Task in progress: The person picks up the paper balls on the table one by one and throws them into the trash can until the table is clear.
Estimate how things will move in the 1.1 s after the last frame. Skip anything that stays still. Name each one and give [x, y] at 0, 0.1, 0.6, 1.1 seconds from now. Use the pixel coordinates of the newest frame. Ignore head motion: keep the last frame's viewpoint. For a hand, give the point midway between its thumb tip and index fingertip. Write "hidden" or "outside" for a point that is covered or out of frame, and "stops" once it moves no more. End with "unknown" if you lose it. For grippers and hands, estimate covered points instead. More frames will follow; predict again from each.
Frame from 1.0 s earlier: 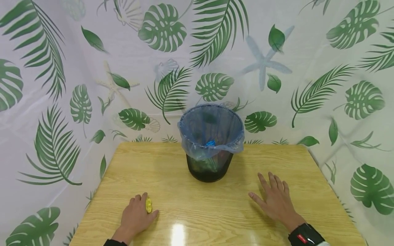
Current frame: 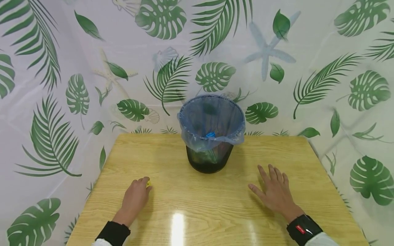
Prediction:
yellow paper ball: [148, 184] [150, 180] [160, 156] [186, 125]
left hand: [161, 179] [162, 176] [173, 152] [193, 125]

